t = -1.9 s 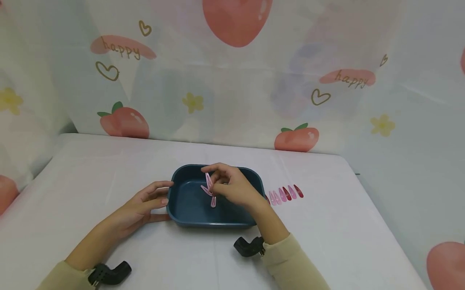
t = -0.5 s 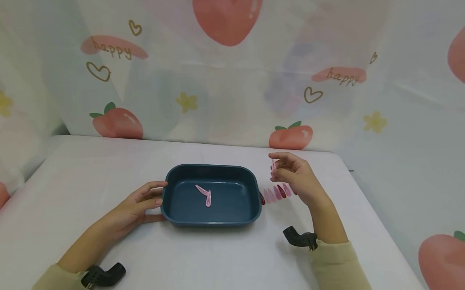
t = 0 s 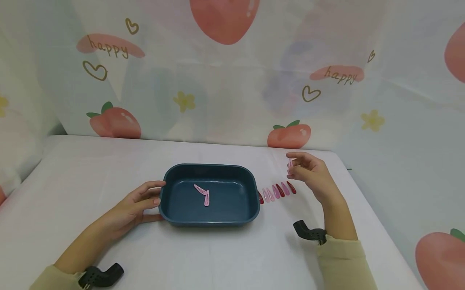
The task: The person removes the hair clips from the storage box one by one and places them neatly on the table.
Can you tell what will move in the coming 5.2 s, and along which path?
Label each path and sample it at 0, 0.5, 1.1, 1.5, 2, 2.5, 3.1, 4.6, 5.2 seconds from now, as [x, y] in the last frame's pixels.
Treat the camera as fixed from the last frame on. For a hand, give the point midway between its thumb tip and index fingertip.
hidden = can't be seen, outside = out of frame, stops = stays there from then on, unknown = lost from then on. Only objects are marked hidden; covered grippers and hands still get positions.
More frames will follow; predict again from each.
pink hair clip: [291, 167] [299, 171] [299, 178] [299, 181] [298, 184] stops
right hand: [296, 162] [305, 164] [305, 171] [304, 175] [303, 179] [304, 180] [296, 171] [212, 179] [212, 193]

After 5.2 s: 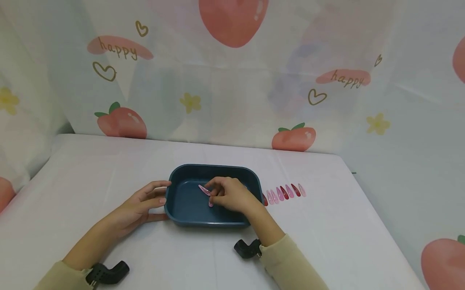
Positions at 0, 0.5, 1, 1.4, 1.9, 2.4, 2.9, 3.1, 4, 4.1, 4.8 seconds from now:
pink hair clip: [211, 201] [211, 200] [214, 196] [213, 193] [213, 189] [214, 183] [226, 177] [233, 179] [267, 172] [270, 170] [288, 167]
right hand: [217, 194] [215, 200] [220, 194] [221, 191] [219, 189] [220, 182] [232, 175] [239, 176] [272, 170] [275, 169] [293, 164]

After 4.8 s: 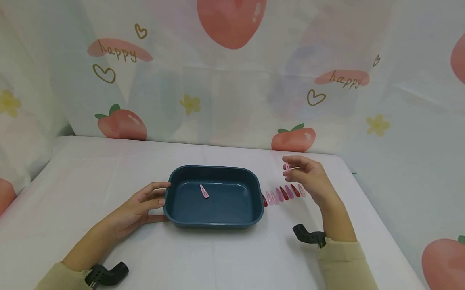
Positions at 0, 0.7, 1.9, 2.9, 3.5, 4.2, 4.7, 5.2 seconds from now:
pink hair clip: [287, 168] [302, 172] [307, 187] hidden [306, 189] stops
right hand: [292, 165] [308, 167] [312, 180] [261, 163] [222, 171] [208, 180] [208, 186] [209, 191]

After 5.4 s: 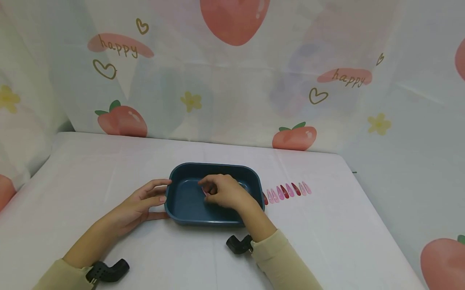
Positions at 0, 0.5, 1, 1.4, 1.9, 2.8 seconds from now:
pink hair clip: [206, 192] [208, 193] [208, 193] [204, 188] [206, 182] [249, 177]
right hand: [210, 191] [214, 193] [215, 190] [213, 185] [213, 180] [251, 175]

